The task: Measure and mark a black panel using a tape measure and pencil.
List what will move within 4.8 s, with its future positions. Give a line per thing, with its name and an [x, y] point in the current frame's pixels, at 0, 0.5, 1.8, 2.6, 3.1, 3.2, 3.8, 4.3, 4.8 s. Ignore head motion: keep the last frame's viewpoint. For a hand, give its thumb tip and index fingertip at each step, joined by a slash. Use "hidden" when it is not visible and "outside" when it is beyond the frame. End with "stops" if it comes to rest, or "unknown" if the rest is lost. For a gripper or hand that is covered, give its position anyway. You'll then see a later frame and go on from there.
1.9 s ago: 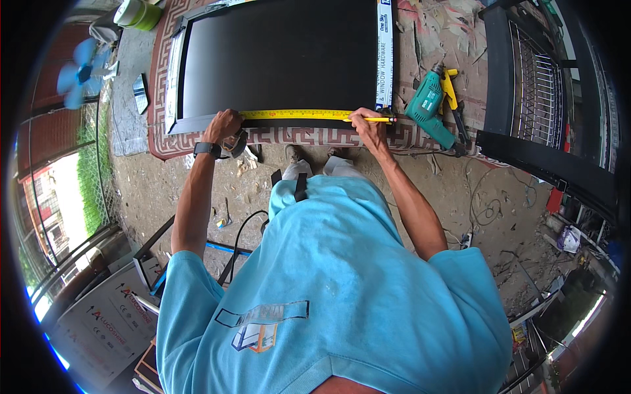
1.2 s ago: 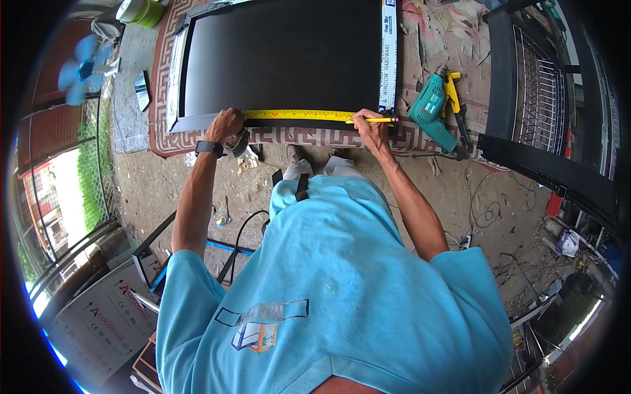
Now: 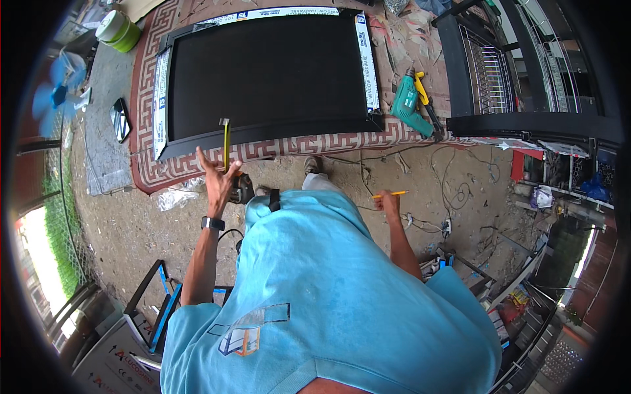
tape measure with yellow blade: [241, 188] [223, 245] [237, 236] [248, 227] [258, 218] [250, 216] [206, 180] [205, 190] [207, 187]
yellow pencil: [390, 194] [355, 192] hidden [248, 303] [233, 188] [225, 181] [178, 107] [175, 116] [173, 110]
left hand: [236, 161]/[200, 149] [220, 230]/[227, 228] [237, 218]/[236, 218] [263, 220]/[261, 223] [243, 190]/[244, 175] [239, 187]/[240, 174] [191, 159]/[191, 153] [189, 167]/[186, 160] [190, 166]/[186, 159]
right hand: [380, 192]/[376, 193] [341, 194]/[340, 199] outside [271, 300]/[256, 306] [250, 199]/[236, 196] [244, 192]/[232, 187] [185, 115]/[185, 113] [182, 122]/[179, 119] [180, 120]/[177, 114]

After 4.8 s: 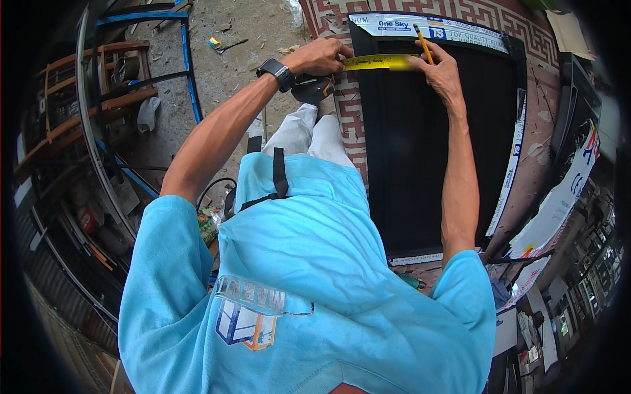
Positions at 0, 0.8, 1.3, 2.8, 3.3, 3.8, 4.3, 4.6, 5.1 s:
yellow pencil: [425, 47] [416, 58] [415, 63] [412, 62] [410, 64] [410, 61] [410, 60] [411, 58] [421, 58]
right hand: [410, 58]/[417, 48] [393, 54]/[381, 55] [387, 61]/[379, 64] [386, 61]/[378, 66] [384, 62]/[380, 68] [385, 60]/[378, 66] [384, 60]/[378, 66] [384, 59]/[380, 66] [396, 56]/[387, 61]

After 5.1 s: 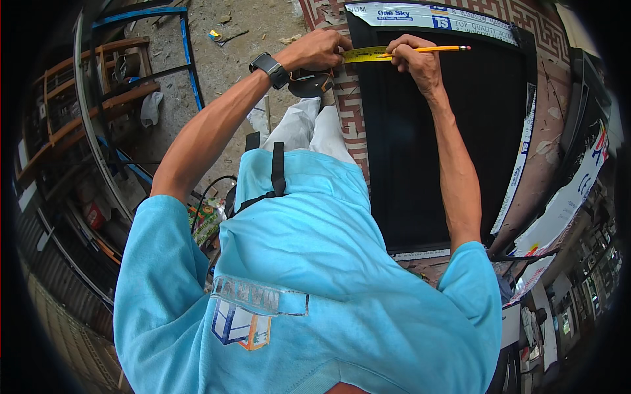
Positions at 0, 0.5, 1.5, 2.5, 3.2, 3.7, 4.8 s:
yellow pencil: [425, 50] [424, 49] [422, 49] [412, 54] [411, 53] [413, 51] [422, 50]
right hand: [398, 47]/[389, 52] [397, 45]/[388, 52] [393, 49]/[384, 55] [383, 55]/[380, 59] [382, 55]/[378, 59] [384, 55]/[381, 60] [391, 47]/[384, 54]

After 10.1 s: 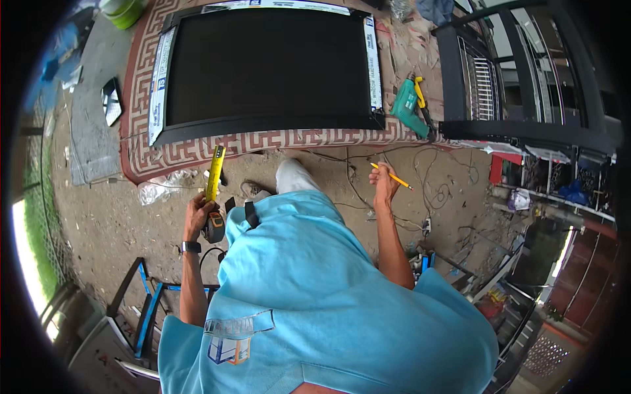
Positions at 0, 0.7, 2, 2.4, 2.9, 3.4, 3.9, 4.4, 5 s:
tape measure with yellow blade: [213, 226] [320, 169] [349, 158] stops
yellow pencil: [391, 176] [395, 113] [343, 80] [340, 85] [340, 87] [340, 86] [339, 91] stops
left hand: [211, 203]/[213, 196] [322, 141]/[321, 134] [339, 141]/[328, 130] [335, 140]/[324, 130] stops
right hand: [382, 166]/[379, 163] [380, 111]/[373, 109] [339, 96]/[333, 100] [337, 102]/[331, 107] [339, 103]/[333, 109] [339, 103]/[334, 109] [340, 111]/[339, 115] stops

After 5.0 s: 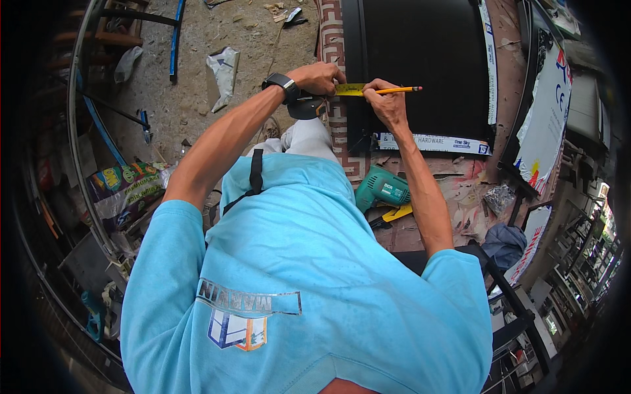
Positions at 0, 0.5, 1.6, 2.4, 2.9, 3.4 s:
tape measure with yellow blade: [307, 106] [275, 102] [252, 151] hidden hidden hidden
yellow pencil: [392, 91] [465, 134] [450, 128] [450, 131] [454, 127] [458, 138]
left hand: [332, 90]/[343, 82] [303, 72]/[289, 53] [270, 142]/[259, 143] [272, 140]/[262, 142] [281, 144]/[269, 141] [282, 148]/[272, 143]
right hand: [369, 91]/[367, 93] [469, 116]/[475, 113] [458, 124]/[467, 116] [456, 127]/[466, 118] [458, 126]/[468, 116] [460, 135]/[471, 126]

